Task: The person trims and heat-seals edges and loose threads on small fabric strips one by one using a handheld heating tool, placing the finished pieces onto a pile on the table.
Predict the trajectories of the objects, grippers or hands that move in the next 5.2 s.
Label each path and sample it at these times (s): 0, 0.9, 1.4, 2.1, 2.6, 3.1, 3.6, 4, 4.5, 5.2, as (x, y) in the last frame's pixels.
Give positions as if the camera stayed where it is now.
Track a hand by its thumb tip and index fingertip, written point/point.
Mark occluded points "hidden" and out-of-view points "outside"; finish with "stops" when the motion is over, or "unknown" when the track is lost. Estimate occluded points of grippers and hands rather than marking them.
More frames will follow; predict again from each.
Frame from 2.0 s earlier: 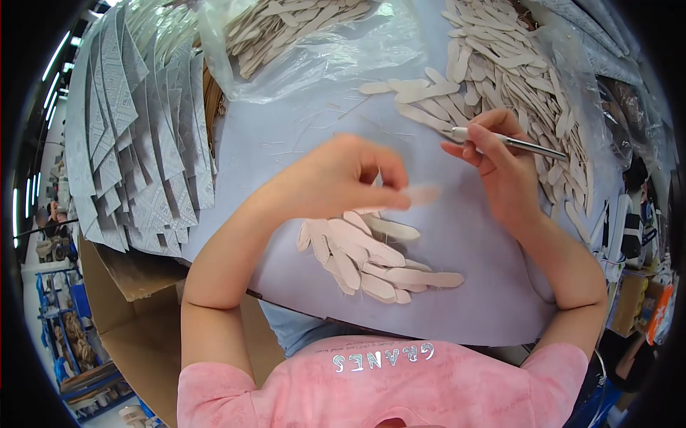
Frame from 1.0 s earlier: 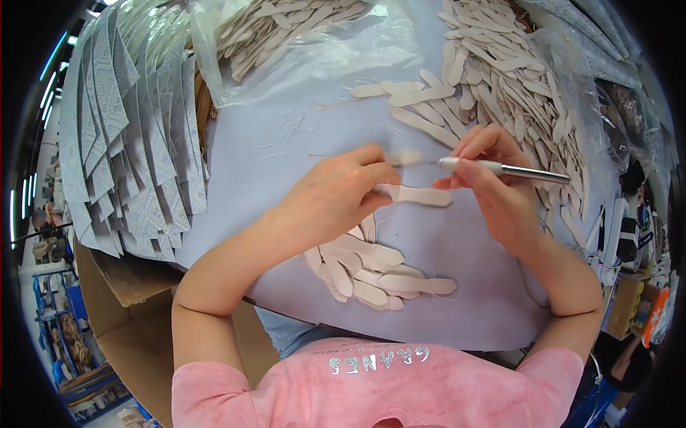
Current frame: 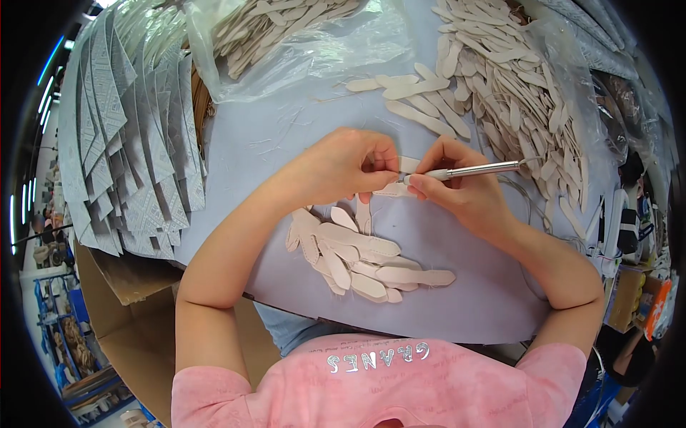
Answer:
silver pen-shaped heating tool: (463, 172) (474, 164) (468, 171) (469, 167) (460, 180) (482, 162) (465, 177) (461, 181) (465, 175) (465, 176)
left hand: (392, 180)/(384, 179) (388, 189)/(387, 178) (388, 184)/(387, 175) (388, 198)/(390, 182) (388, 184)/(390, 180) (389, 193)/(390, 183) (389, 186)/(387, 187) (392, 186)/(386, 188) (392, 189)/(394, 182) (385, 169)/(381, 155)
right hand: (413, 183)/(424, 176) (421, 179)/(432, 176) (416, 185)/(425, 181) (424, 178)/(436, 176) (410, 194)/(423, 188) (432, 170)/(441, 166) (415, 189)/(428, 186) stops

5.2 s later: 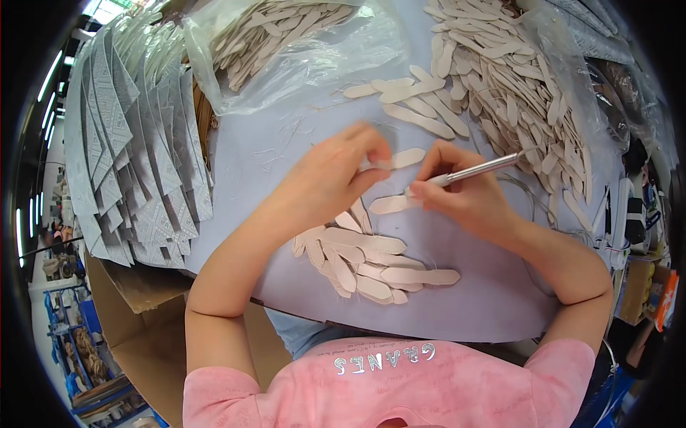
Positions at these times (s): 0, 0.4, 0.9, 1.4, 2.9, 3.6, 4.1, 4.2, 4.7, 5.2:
silver pen-shaped heating tool: (463, 174) (475, 148) (470, 154) (467, 152) (464, 147) (459, 153) (474, 144) (475, 144) (460, 158) (485, 140)
beige fabric strip: (397, 162) (411, 166) (410, 167) (410, 166) (408, 165) (404, 164) (414, 168) (414, 170) (403, 169) (416, 175)
left hand: (384, 172)/(379, 159) (395, 174)/(405, 161) (392, 176)/(394, 170) (393, 159)/(391, 153) (393, 168)/(387, 160) (389, 160)/(382, 156) (395, 174)/(395, 161) (393, 176)/(393, 164) (393, 165)/(388, 160) (388, 182)/(390, 172)
right hand: (414, 192)/(426, 186) (433, 153)/(442, 156) (422, 166)/(436, 164) (420, 164)/(433, 163) (419, 158)/(430, 158) (413, 167)/(422, 164) (429, 153)/(438, 152) (427, 154)/(436, 153) (413, 171)/(424, 166) (451, 132)/(448, 126)

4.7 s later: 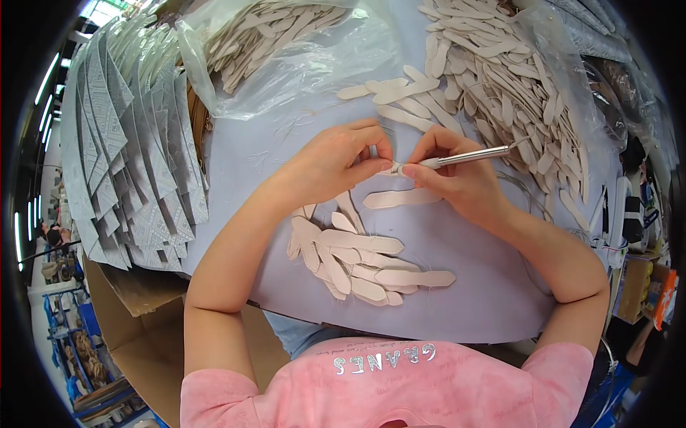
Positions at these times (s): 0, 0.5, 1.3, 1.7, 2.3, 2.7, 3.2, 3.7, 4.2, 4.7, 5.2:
silver pen-shaped heating tool: (454, 159) (479, 141) (451, 153) (452, 153) (479, 168) (461, 213) hidden hidden hidden (611, 138) (539, 168)
beige fabric strip: (403, 198) (403, 198) (403, 198) (403, 198) (403, 198) (403, 198) (403, 198) (421, 194) hidden hidden hidden
beige fabric strip: (397, 171) (409, 177) (397, 176) (398, 176) (406, 187) (406, 187) (406, 187) (423, 185) hidden hidden hidden
bunch of beige fabric strips: (403, 100) (403, 100) (403, 100) (403, 100) (403, 100) (406, 103) (411, 107) (407, 135) (402, 61) hidden hidden
left hand: (386, 167)/(382, 161) (382, 183)/(384, 173) (384, 162)/(381, 165) (383, 159)/(382, 162) (462, 95)/(468, 77) (606, 245)/(598, 239) (441, 93)/(429, 60) (412, 198)/(421, 131) (382, 94)/(384, 66) (335, 208)/(347, 194) (322, 225)/(321, 216)
right hand: (407, 173)/(418, 168) (444, 134)/(441, 127) (404, 170)/(417, 163) (405, 170)/(416, 165) (426, 198)/(430, 186) (426, 247)/(421, 234) unknown

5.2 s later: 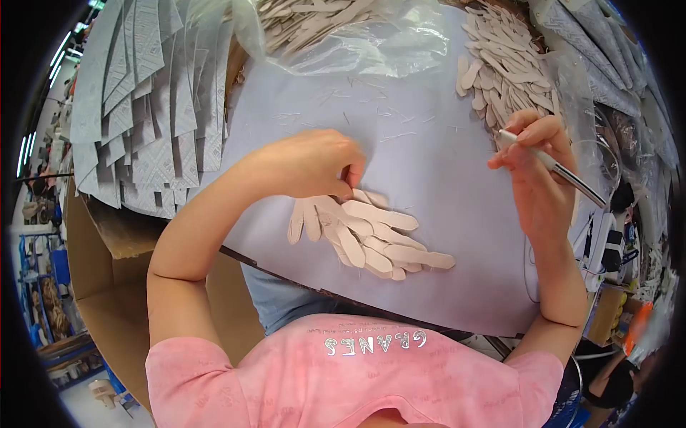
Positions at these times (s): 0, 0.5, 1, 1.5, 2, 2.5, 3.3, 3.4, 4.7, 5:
silver pen-shaped heating tool: (552, 165) (488, 150) (466, 155) (470, 149) (467, 150) (492, 137) (473, 145) (475, 145) (477, 150) (497, 131)
beige fabric strip: (345, 196) (412, 148) (410, 150) (404, 152) (405, 151) (412, 145) (419, 144) (421, 145) (420, 144) (410, 130)
beige fabric strip: (381, 215) (381, 215) (381, 215) (381, 215) (381, 215) (381, 215) (381, 215) (381, 215) (381, 215) (403, 216)
left hand: (348, 188)/(348, 180) (397, 157)/(398, 145) (397, 150)/(400, 144) (401, 144)/(400, 139) (402, 141)/(398, 137) (404, 144)/(415, 138) (412, 124)/(410, 125) (408, 126)/(410, 123) (406, 141)/(403, 131) (395, 215)/(399, 204)
right hand: (518, 147)/(518, 140) (444, 151)/(451, 148) (420, 156)/(430, 153) (424, 149)/(432, 147) (423, 150)/(431, 148) (463, 126)/(464, 123) (431, 143)/(439, 142) (433, 142)/(441, 142) (433, 152)/(440, 147) (469, 121)/(469, 119)

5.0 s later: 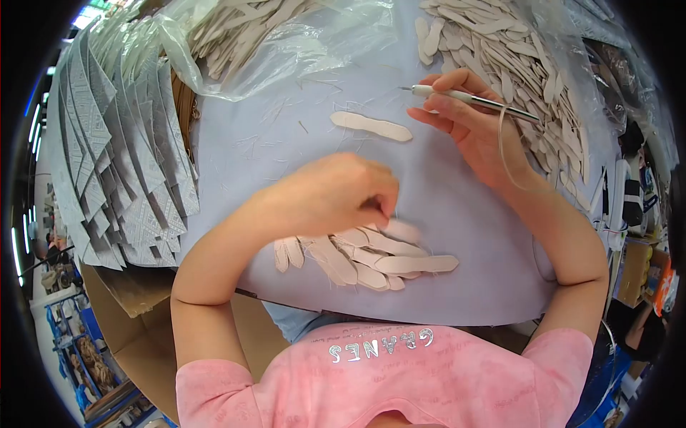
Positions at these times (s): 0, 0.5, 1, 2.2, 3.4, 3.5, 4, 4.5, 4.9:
silver pen-shaped heating tool: (474, 101) (455, 149) (450, 156) (451, 146) (460, 134) (459, 133) (452, 152) (457, 138) (450, 145)
beige fabric strip: (384, 225) (387, 161) stops
left hand: (376, 224)/(377, 212) (375, 171)/(367, 161) (373, 167)/(365, 159) (373, 150)/(369, 148) (371, 176)/(371, 162) (375, 172)/(374, 160) (371, 169)/(368, 162) (377, 152)/(378, 146) (375, 146)/(375, 144)
right hand: (435, 97)/(436, 94) (402, 165)/(415, 159) (398, 167)/(411, 160) (400, 155)/(413, 151) (408, 152)/(423, 146) (410, 145)/(426, 142) (402, 169)/(414, 163) (403, 153)/(419, 148) (400, 155)/(414, 150)

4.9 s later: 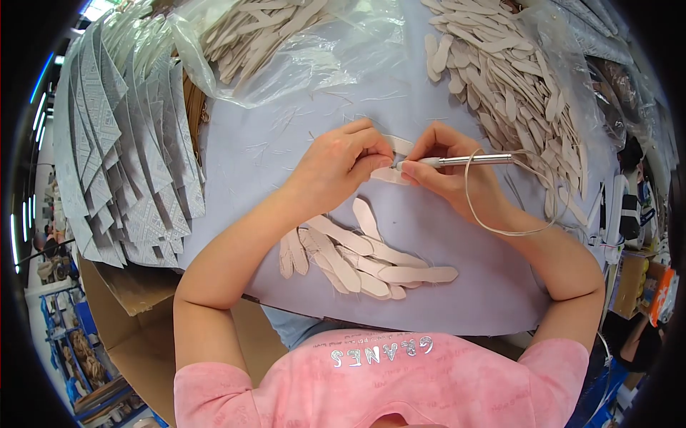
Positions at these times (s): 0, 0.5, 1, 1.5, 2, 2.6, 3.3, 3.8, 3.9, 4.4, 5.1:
silver pen-shaped heating tool: (454, 162) (480, 136) (492, 140) (497, 140) (478, 156) (462, 163) (458, 164) (469, 162) (464, 163) (458, 168) (456, 165)
beige fabric strip: (397, 177) (384, 152) stops
beige fabric strip: (391, 254) (395, 241) (385, 137) (362, 212) (390, 219) stops
beige fabric strip: (339, 233) (339, 233) (355, 215) (371, 198) (386, 182) (395, 182) (386, 178) (388, 186) (388, 183) (386, 176) (384, 174)
beige fabric strip: (367, 219) (368, 218) (369, 216) (370, 214) (361, 205) stops
left hand: (383, 160)/(383, 158) (371, 204)/(366, 196) (372, 174)/(369, 160) (359, 200)/(354, 188) (377, 195)/(373, 182) (379, 181)/(384, 174) (374, 178)/(374, 167) (374, 197)/(377, 188) (377, 183)/(382, 180) (376, 170)/(375, 167) (375, 168)/(372, 164)
right hand: (407, 169)/(420, 166) (435, 133)/(441, 137) (448, 129)/(452, 131) (454, 125)/(458, 127) (433, 153)/(440, 156) (414, 169)/(424, 167) (406, 175)/(418, 172) (421, 166)/(432, 166) (414, 167)/(425, 166) (407, 171)/(417, 168) (406, 169)/(414, 164)

